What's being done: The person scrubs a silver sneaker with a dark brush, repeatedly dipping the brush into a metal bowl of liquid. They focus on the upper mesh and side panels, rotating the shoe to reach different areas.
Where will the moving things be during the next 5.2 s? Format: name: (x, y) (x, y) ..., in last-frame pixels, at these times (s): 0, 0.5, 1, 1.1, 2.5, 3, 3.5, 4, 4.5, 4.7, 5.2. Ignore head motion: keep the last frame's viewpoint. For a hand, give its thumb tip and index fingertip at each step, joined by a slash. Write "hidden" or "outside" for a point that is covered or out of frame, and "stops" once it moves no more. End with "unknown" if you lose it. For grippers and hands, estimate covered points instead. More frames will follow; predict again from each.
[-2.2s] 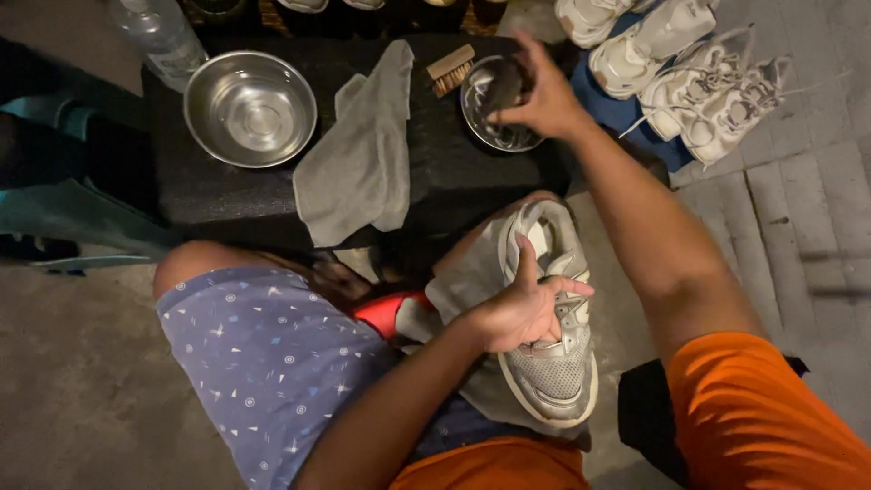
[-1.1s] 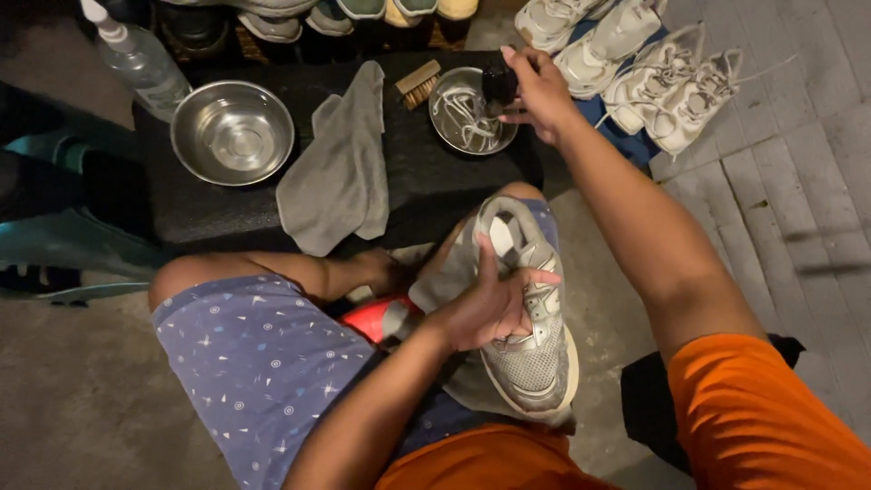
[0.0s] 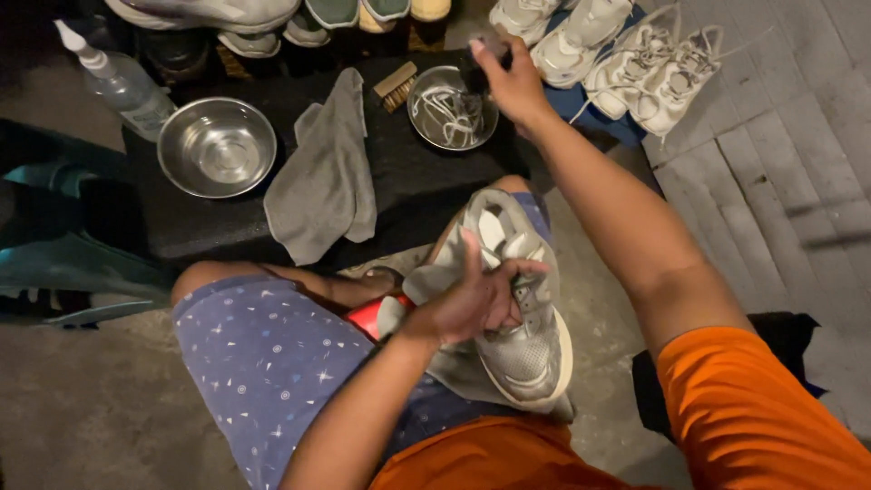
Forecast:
silver-grey sneaker: (519, 302) (520, 304) (514, 292) (522, 296) (523, 290) (523, 289) (519, 289) stops
dark scrubbing brush: (483, 65) (482, 68) (549, 165) (566, 272) (581, 286) (540, 361) (551, 340) (563, 311) (585, 280) (544, 341) (583, 305)
left hand: (459, 237)/(549, 275) (452, 232)/(554, 273) (462, 218)/(551, 265) (478, 221)/(555, 273) (476, 213)/(539, 248) (476, 226)/(549, 266) (489, 231)/(553, 262) (473, 216)/(544, 251) (465, 221)/(541, 256) (461, 221)/(536, 255) (454, 218)/(531, 247)
right hand: (477, 43)/(489, 39) (500, 29)/(480, 50) (585, 135)/(530, 143) (580, 270)/(550, 235) (548, 310)/(567, 272) (499, 406)/(506, 350) (525, 398)/(523, 310) (530, 347)/(552, 284) (542, 311)/(568, 264) (513, 386)/(518, 328) (542, 332)/(568, 278)

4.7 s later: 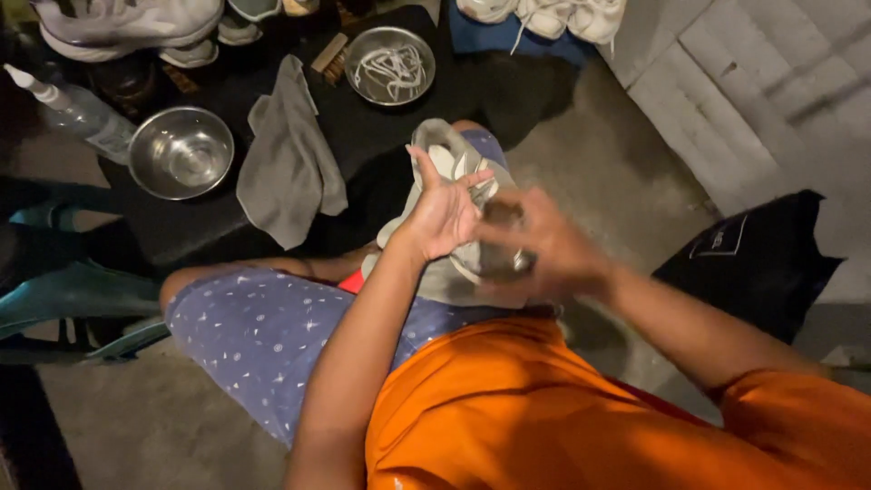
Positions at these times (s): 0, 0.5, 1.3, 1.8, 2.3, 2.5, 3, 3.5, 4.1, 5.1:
dark scrubbing brush: (501, 242) (526, 198) (501, 241) (514, 206) (516, 221) (517, 184) (512, 205) (495, 239) (503, 229) (501, 233)
left hand: (400, 153)/(490, 176) (393, 151)/(483, 169) (401, 157)/(482, 174) (386, 158)/(482, 167) (382, 159)/(480, 165) (380, 158)/(477, 165) (386, 163)/(479, 170) (399, 157)/(480, 171) (405, 144)/(477, 166) (397, 150)/(473, 168)
right hand: (485, 293)/(471, 234) (497, 235)/(506, 176) (488, 300)/(473, 231) (498, 235)/(499, 182) (505, 271)/(488, 203) (493, 220)/(499, 167) (500, 248)/(491, 191) (471, 288)/(467, 221) (472, 274)/(479, 211) (476, 283)/(476, 213)

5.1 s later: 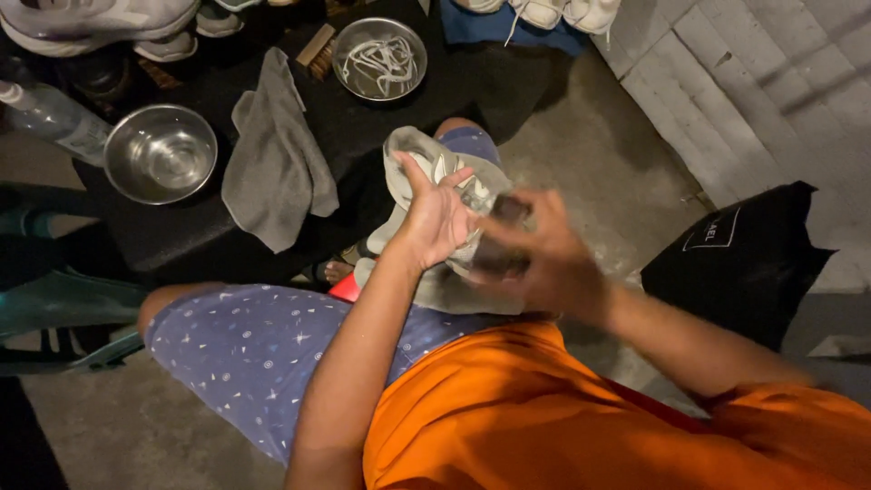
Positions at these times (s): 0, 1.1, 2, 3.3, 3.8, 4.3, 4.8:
silver-grey sneaker: (463, 204) (464, 205) (460, 206) (479, 177) (468, 192) (463, 198) (456, 199)
dark scrubbing brush: (501, 238) (507, 243) (498, 244) (522, 169) (523, 161) (496, 176) (487, 209)
left hand: (392, 152)/(470, 168) (390, 154)/(461, 152) (385, 157)/(459, 153) (480, 233)/(440, 135) (462, 203)/(431, 127) (460, 199)/(454, 166) (437, 187)/(410, 134)
right hand: (476, 289)/(475, 219) (474, 292)/(473, 233) (467, 295)/(464, 238) (531, 177)/(523, 130) (487, 197)/(521, 132) (466, 211)/(482, 151) (456, 251)/(473, 187)

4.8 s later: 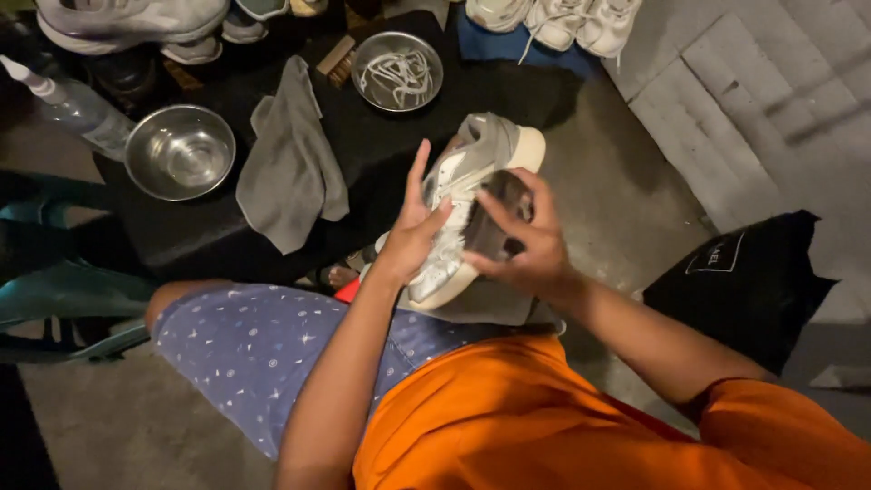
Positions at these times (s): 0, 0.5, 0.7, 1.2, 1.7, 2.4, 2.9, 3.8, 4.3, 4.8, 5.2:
silver-grey sneaker: (465, 207) (471, 205) (472, 210) (484, 207) (489, 206) (485, 209) stops
dark scrubbing brush: (495, 218) (511, 183) (542, 156) (485, 254) (487, 257) (511, 236) (555, 171) (546, 176) (544, 176) (541, 176) (537, 177)
left hand: (448, 195)/(423, 143) (452, 197)/(464, 166) (454, 202)/(463, 170) (420, 179)/(492, 173) (408, 173)/(493, 171) (385, 188)/(475, 171) (381, 186)/(469, 169) (476, 236)/(460, 165) (472, 228)/(461, 166) (466, 220)/(460, 166) (467, 218)/(459, 164)
right hand: (463, 258)/(483, 196) (475, 206)/(504, 149) (502, 177)/(532, 123) (457, 306)/(462, 244) (493, 219)/(514, 163) (475, 265)/(495, 207) (531, 180)/(555, 136) (572, 166)/(553, 146) (567, 165)/(550, 146) (565, 165)/(546, 145) (564, 167)/(541, 145)

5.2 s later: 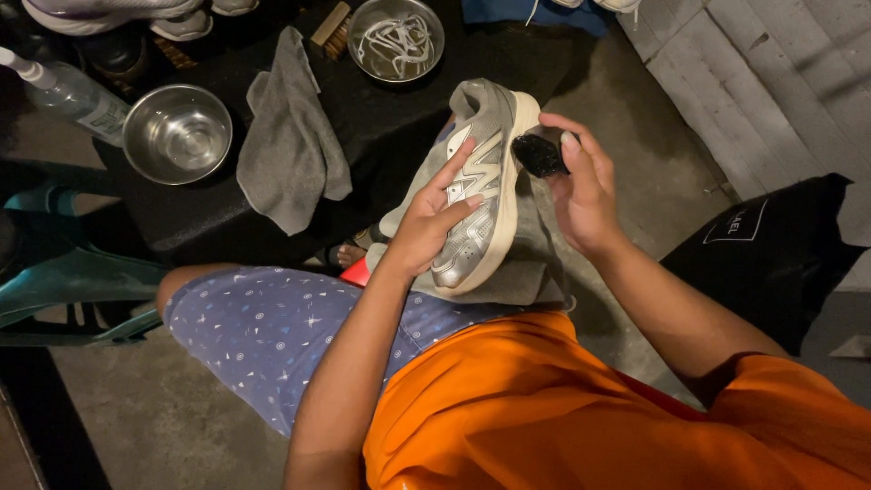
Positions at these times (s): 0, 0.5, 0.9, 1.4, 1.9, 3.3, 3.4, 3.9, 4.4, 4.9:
dark scrubbing brush: (542, 151) (538, 154) (538, 154) (537, 155) (538, 156) (535, 171) (528, 180) (523, 201) (523, 200) (529, 197)
left hand: (468, 197)/(459, 139) (471, 200)/(458, 140) (472, 201)/(460, 139) (477, 203)/(465, 138) (425, 163)/(466, 138) (478, 187)/(464, 127) (479, 188)/(464, 125) (466, 182)/(447, 120) (471, 187)/(444, 118) (488, 211)/(446, 116)
right hand: (570, 140)/(547, 116) (564, 142)/(542, 118) (563, 141)/(542, 118) (564, 142)/(540, 119) (567, 142)/(542, 119) (542, 190)/(515, 155) (529, 203)/(513, 159) (519, 235)/(501, 182) (518, 236)/(498, 187) (532, 223)/(509, 176)

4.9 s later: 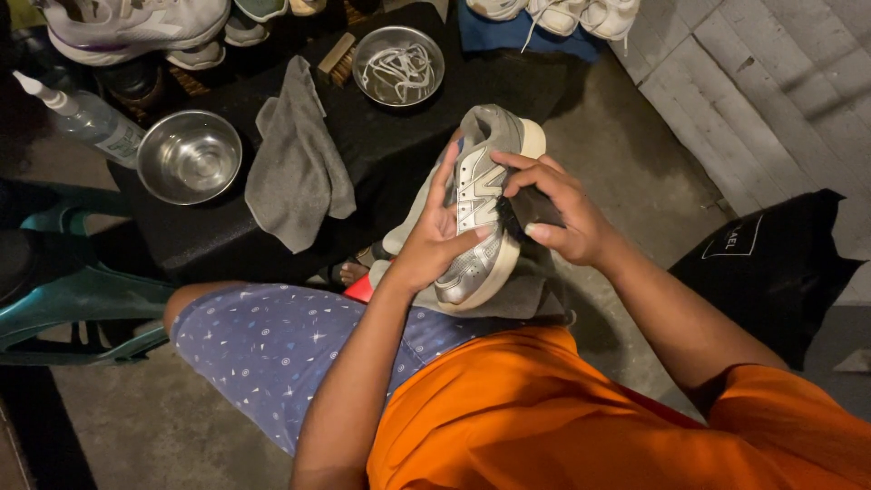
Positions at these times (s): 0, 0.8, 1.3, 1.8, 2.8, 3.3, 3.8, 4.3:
silver-grey sneaker: (485, 206) (484, 206) (484, 206) (484, 204) (478, 193) stops
dark scrubbing brush: (528, 212) (531, 203) (530, 204) (530, 202) (523, 185) (518, 171) stops
left hand: (489, 227)/(448, 137) (483, 226)/(447, 140) (486, 227)/(449, 139) (478, 221)/(448, 140) (478, 235)/(460, 164) (461, 224)/(442, 165) (454, 229)/(430, 162) (456, 230)/(429, 159)
right hand: (531, 237)/(508, 193) (530, 228)/(512, 186) (527, 229)/(510, 186) (531, 223)/(511, 182) (539, 186)/(515, 172) (530, 177)/(505, 165) (522, 182)/(500, 163) (524, 183)/(499, 164)

